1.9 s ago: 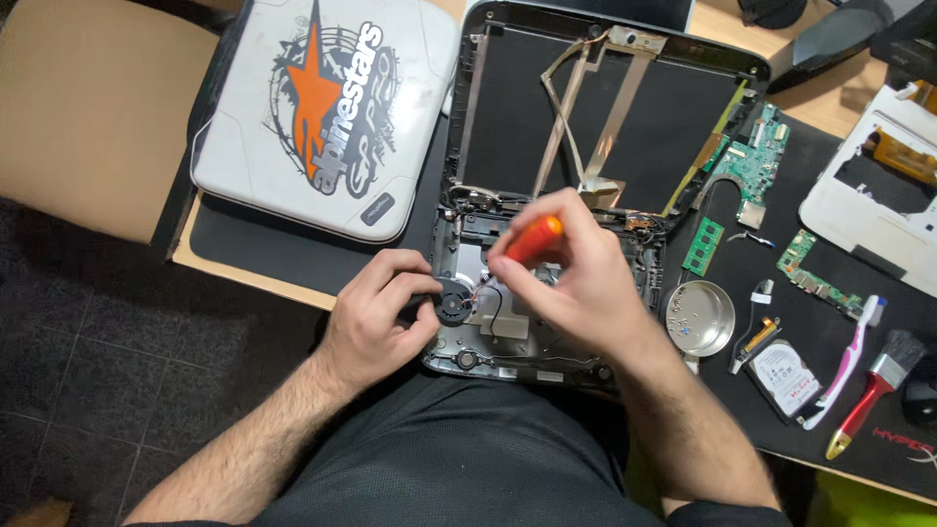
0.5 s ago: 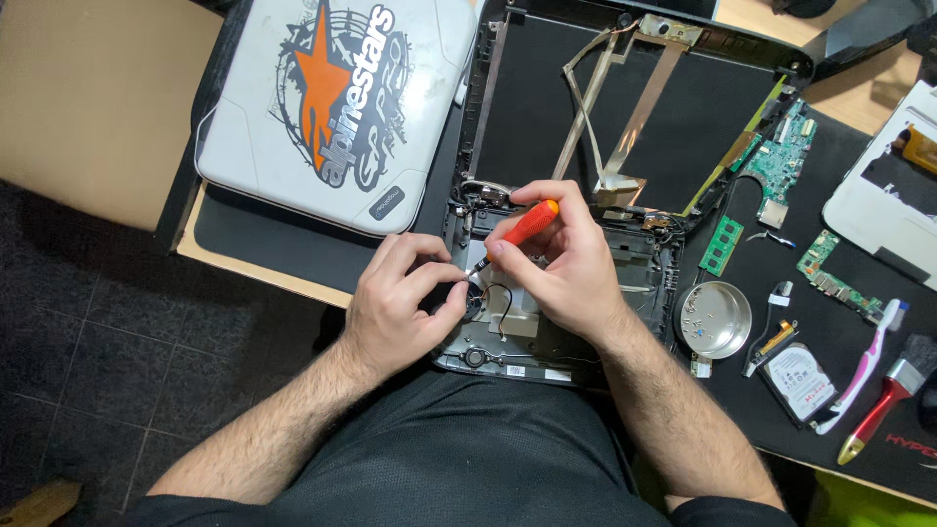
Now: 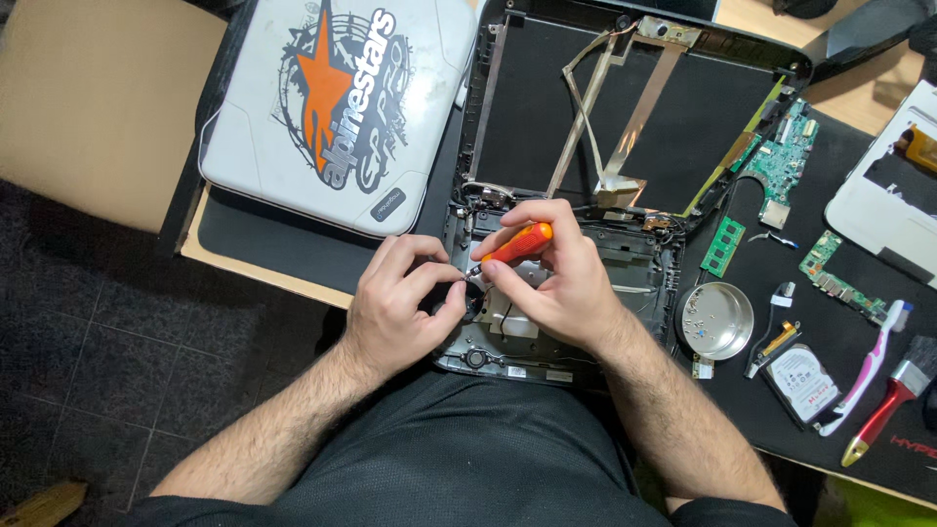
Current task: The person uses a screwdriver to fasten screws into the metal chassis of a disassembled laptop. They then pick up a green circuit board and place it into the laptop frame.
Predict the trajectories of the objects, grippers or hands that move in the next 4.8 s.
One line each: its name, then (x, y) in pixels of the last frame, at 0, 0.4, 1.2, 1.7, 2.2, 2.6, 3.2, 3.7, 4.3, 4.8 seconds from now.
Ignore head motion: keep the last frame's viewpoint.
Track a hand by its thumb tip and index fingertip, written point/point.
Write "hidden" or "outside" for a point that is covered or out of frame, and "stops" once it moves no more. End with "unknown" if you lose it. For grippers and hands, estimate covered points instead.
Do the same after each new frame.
right hand: (487, 268)/(504, 221) (486, 264)/(502, 227) (476, 266)/(489, 234) (474, 266)/(487, 235) (475, 266)/(489, 232) (475, 266)/(488, 233) (478, 264)/(494, 233) (489, 253)/(509, 222) stops

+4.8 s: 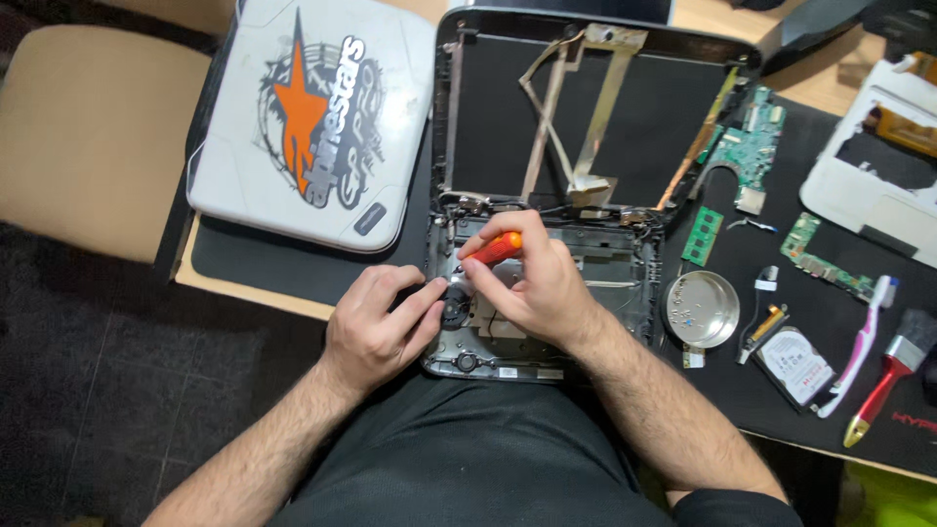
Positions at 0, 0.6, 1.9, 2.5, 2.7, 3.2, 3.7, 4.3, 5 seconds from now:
orange-handled screwdriver: (490, 252) (478, 262) (473, 275) (469, 278) (460, 279) hidden hidden hidden hidden
right hand: (467, 261)/(484, 235) (458, 272)/(471, 248) (457, 282)/(444, 254) (450, 286)/(453, 271) (457, 281)/(449, 272) (449, 280)/(458, 276) (470, 284)/(461, 282) (435, 295)/(451, 272) (443, 271)/(463, 264)

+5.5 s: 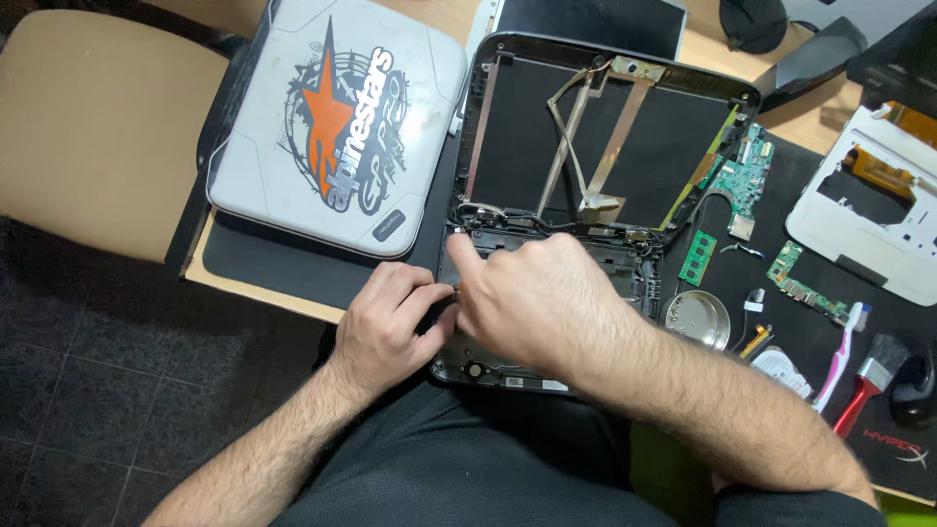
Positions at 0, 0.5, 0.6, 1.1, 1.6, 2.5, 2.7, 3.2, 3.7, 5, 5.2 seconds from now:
right hand: (458, 293)/(479, 266) (469, 292)/(490, 274) (474, 287)/(485, 273) (473, 282)/(486, 268) (468, 279)/(488, 267) (472, 273)/(502, 269) (475, 272)/(496, 269) (470, 283)/(488, 267) (472, 289)/(488, 275) (466, 290)/(482, 277) (464, 276)/(491, 278)

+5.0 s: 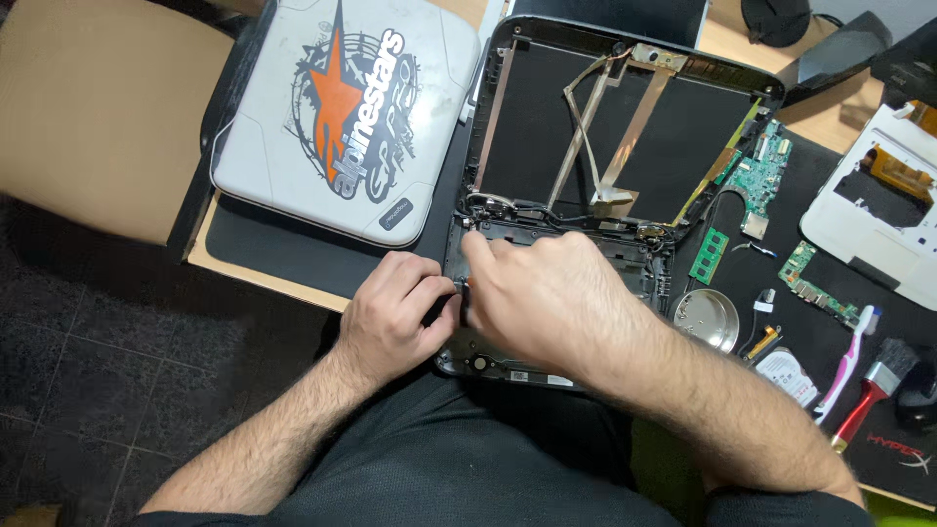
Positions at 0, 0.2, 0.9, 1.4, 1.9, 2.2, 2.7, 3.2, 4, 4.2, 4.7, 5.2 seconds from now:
orange-handled screwdriver: hidden hidden hidden hidden hidden hidden hidden hidden (612, 323) (634, 367) (620, 372) (614, 374)
left hand: (453, 291)/(451, 290) (451, 291)/(452, 292) (451, 291)/(452, 289) (448, 290)/(451, 290) (447, 292)/(452, 290) (448, 292)/(453, 289) (447, 291)/(453, 290) (453, 288)/(452, 290) (459, 293)/(462, 280) (458, 292)/(465, 277) (484, 321)/(473, 277) (488, 312)/(497, 286)
right hand: (474, 283)/(490, 270) (472, 268)/(499, 271) (475, 276)/(482, 278) (479, 268)/(483, 267) (480, 268)/(481, 272) (478, 272)/(480, 272) (478, 273)/(473, 269) (481, 271)/(476, 266) (591, 325)/(601, 315) (625, 360)/(639, 357) (617, 370)/(628, 369) (628, 388)/(643, 380)

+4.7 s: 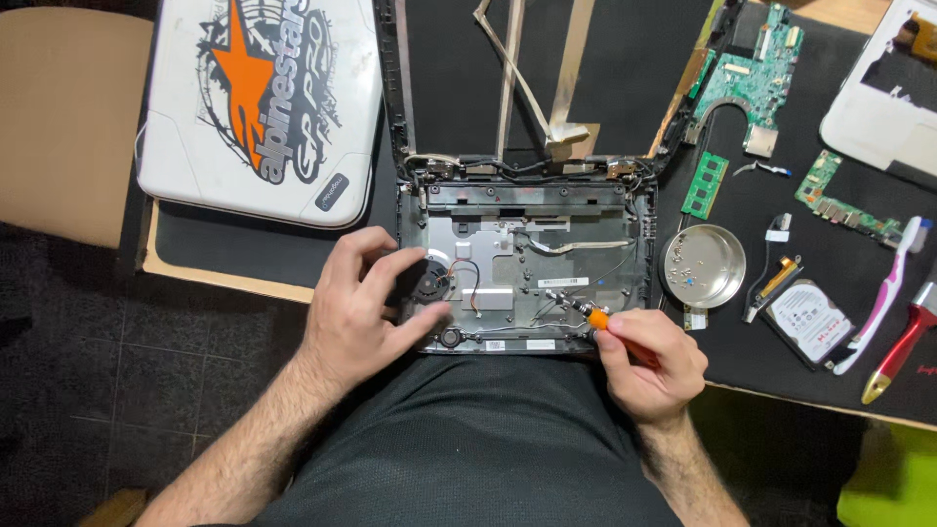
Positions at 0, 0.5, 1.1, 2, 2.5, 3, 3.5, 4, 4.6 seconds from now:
orange-handled screwdriver: (609, 328) (598, 333) (665, 320) stops
large green motherboard: (750, 82) (750, 82) (750, 82) (736, 76) (766, 63) (905, 157) (677, 244) (531, 286) (470, 318)
left hand: (442, 294)/(420, 249) (445, 284)/(446, 256) (576, 341)/(582, 323) (616, 361)/(610, 351) (611, 363)/(604, 355) (611, 366)/(612, 361) (572, 330)/(569, 251) (450, 238)/(468, 223) (417, 287)/(433, 267)
right hand: (599, 328)/(611, 326) (607, 347)/(622, 337) (672, 324)/(678, 323) (732, 140)/(771, 114) (783, 97)/(810, 96) (919, 230)/outside (706, 330)/(721, 330) (625, 383)/(677, 341) (503, 377)/(481, 338)

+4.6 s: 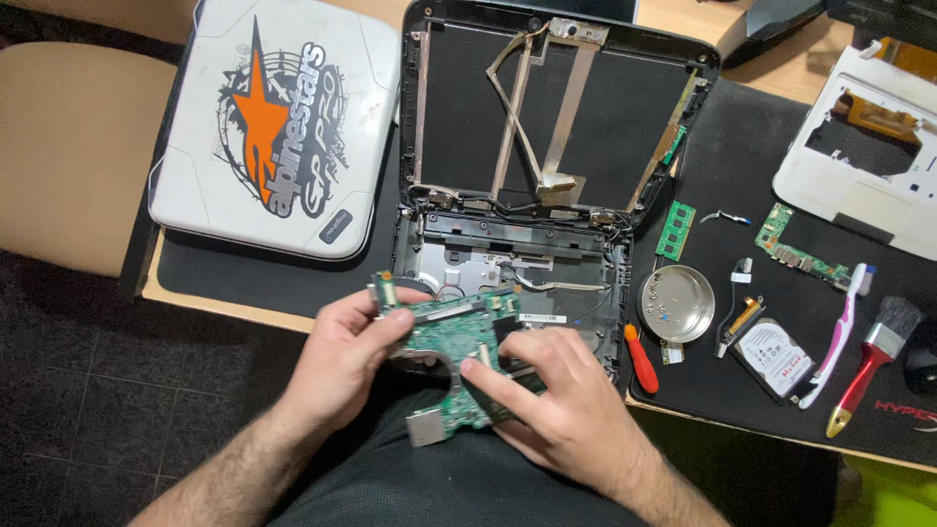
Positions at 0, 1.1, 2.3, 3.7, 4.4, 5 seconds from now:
large green motherboard: (461, 347) (512, 336) (453, 308) (453, 298) (470, 303) (474, 304)
silver cable with white connector: (553, 285) (553, 285) (553, 285) (553, 285) (577, 256) (551, 289)
left hand: (411, 317)/(426, 299) (431, 305)/(417, 302) (398, 309)/(393, 309) (449, 373)/(428, 355) (438, 357)/(409, 360) (440, 353)/(409, 355)
right hand: (491, 406)/(472, 366) (560, 415)/(527, 354) (472, 390)/(455, 327) (465, 375)/(475, 333) (569, 285)/(579, 258) (551, 351)/(535, 317)

